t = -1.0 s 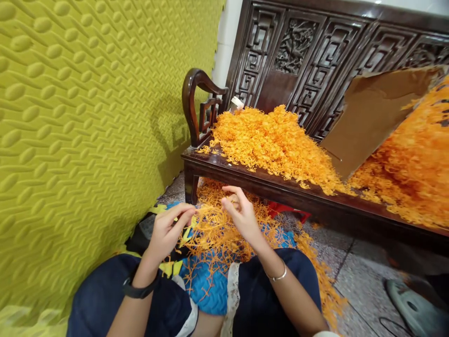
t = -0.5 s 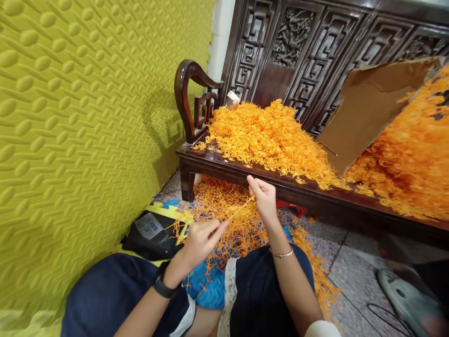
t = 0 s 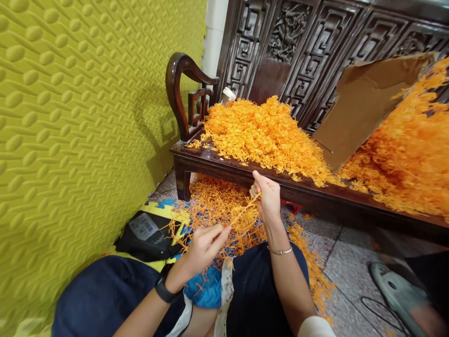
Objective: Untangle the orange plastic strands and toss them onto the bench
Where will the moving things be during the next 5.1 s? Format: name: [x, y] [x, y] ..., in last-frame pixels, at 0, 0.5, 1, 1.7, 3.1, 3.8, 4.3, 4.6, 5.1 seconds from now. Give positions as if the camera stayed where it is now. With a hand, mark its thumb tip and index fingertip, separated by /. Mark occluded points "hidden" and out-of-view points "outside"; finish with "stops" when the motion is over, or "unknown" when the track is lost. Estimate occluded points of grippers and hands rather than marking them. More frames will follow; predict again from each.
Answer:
orange plastic branched strand: [244, 213] [251, 222] [227, 232] [199, 238] hidden hidden hidden hidden hidden
orange plastic branched strand: hidden hidden hidden hidden [213, 182] [197, 196] [204, 200] [204, 210] [209, 208]
left hand: [227, 229]/[215, 248] [230, 236]/[218, 253] [214, 236]/[198, 259] [193, 221]/[175, 245] [232, 245]/[230, 218] [196, 204]/[197, 191] [200, 209]/[207, 199] [180, 197]/[198, 192] [191, 204]/[191, 230]
right hand: [254, 172]/[260, 192] [263, 171]/[273, 194] [324, 170]/[324, 194] [301, 105]/[286, 121] [233, 190]/[237, 185] [211, 211]/[214, 192] [210, 211]/[206, 201] [213, 205]/[212, 202] [228, 203]/[231, 202]

